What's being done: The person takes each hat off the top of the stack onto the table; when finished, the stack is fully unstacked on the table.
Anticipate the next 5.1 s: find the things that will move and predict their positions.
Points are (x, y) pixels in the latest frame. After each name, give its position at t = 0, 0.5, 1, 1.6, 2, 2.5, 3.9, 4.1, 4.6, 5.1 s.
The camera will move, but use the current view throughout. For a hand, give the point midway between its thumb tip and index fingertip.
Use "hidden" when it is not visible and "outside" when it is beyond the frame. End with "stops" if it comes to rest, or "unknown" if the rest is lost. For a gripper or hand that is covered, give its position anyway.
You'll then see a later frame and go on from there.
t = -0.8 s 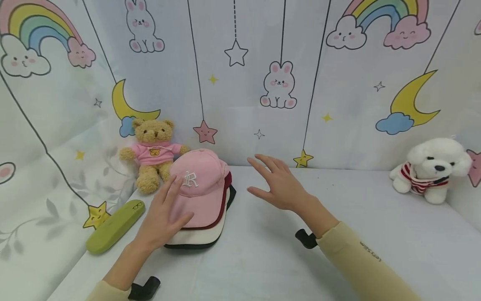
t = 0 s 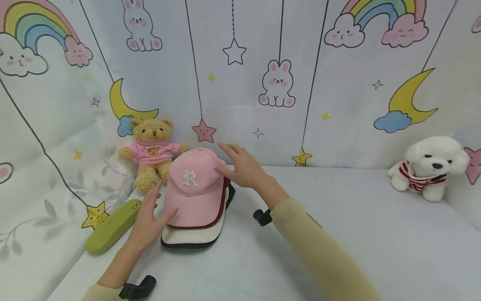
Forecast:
pink baseball cap: (195, 186) (195, 186) (194, 185) (192, 185) (192, 181) (200, 168) (258, 171) (261, 174) (264, 184) (265, 190)
left hand: (169, 195) (167, 198) (169, 202) (170, 202) (169, 197) (178, 183) (240, 183) (243, 187) (246, 197) (249, 205)
right hand: (218, 156) (211, 153) (210, 157) (207, 156) (205, 150) (216, 137) (278, 142) (281, 147) (283, 158) (282, 166)

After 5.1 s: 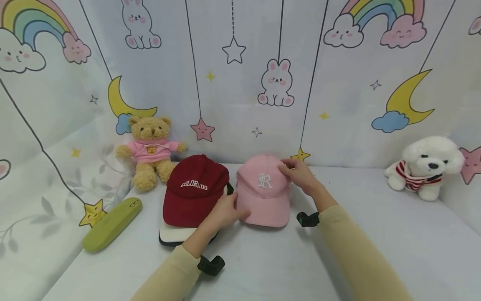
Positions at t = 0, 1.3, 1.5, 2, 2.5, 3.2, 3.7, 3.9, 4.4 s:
left hand: (248, 204) (240, 199) (238, 199) (230, 203) (214, 205) (192, 207) (183, 206) (180, 204) (168, 200)
right hand: (280, 165) (278, 164) (275, 166) (264, 185) (262, 186) (259, 181) (258, 179) (257, 174) (238, 165)

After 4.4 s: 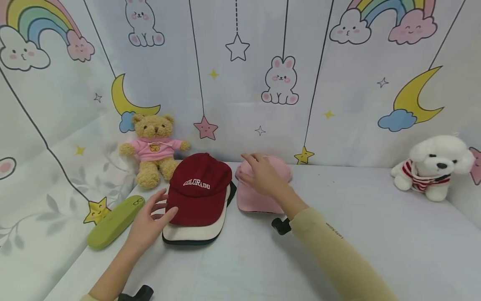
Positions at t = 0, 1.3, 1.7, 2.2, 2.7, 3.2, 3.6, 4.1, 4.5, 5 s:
dark red Colorado cap: (197, 189) (196, 190) (197, 189) (196, 188) (196, 182) (204, 171) (219, 164) (248, 159) (271, 158) (296, 156)
left hand: (171, 199) (171, 207) (171, 207) (170, 206) (171, 199) (179, 189) (194, 184) (223, 180) (247, 179) (275, 177)
right hand: (241, 164) (212, 168) (213, 167) (216, 161) (217, 153) (224, 141) (239, 135) (269, 129) (292, 129) (319, 126)

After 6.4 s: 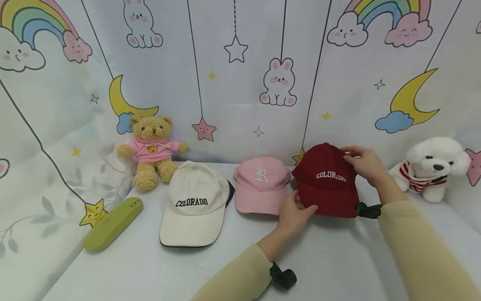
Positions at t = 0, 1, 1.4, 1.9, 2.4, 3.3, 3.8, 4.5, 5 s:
dark red Colorado cap: (326, 180) (321, 190) stops
left hand: (312, 200) (311, 212) (309, 209) (308, 205) (301, 202) (272, 205) (268, 209) (261, 206) (249, 200)
right hand: (345, 152) (337, 169) (338, 167) (339, 165) (330, 181) (323, 186) (319, 183) (315, 178) (298, 169)

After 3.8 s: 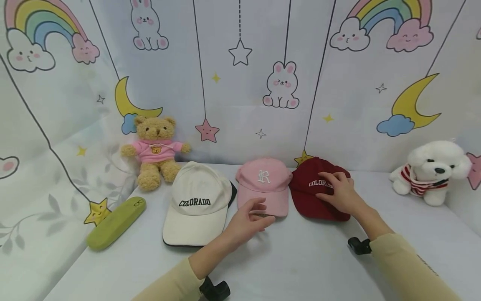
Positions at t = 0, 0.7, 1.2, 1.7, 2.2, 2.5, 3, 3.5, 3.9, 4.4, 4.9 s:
white Colorado cap: (197, 204) (197, 204) (197, 204) (197, 204) (197, 204) (197, 204) (197, 204) (197, 204) (197, 203) (198, 196) (203, 184)
left hand: (271, 210) (263, 207) (252, 200) (222, 196) (193, 199) (178, 199) (170, 209) (173, 213) (174, 213) (172, 206) (177, 195)
right hand: (321, 185) (317, 180) (301, 170) (268, 166) (244, 168) (231, 169) (219, 172) (214, 179) (214, 179) (216, 168) (222, 154)

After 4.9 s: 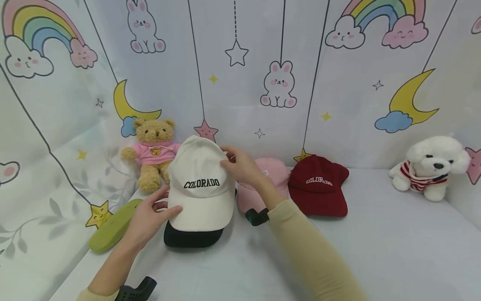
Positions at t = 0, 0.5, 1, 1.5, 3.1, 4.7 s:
white Colorado cap: (201, 185) (231, 174) (275, 171) (311, 169) (377, 183) (384, 196)
left hand: (176, 196) (205, 185) (252, 181) (289, 181) (358, 195) unknown
right hand: (221, 155) (250, 144) (297, 141) (334, 138) (408, 153) (411, 171)

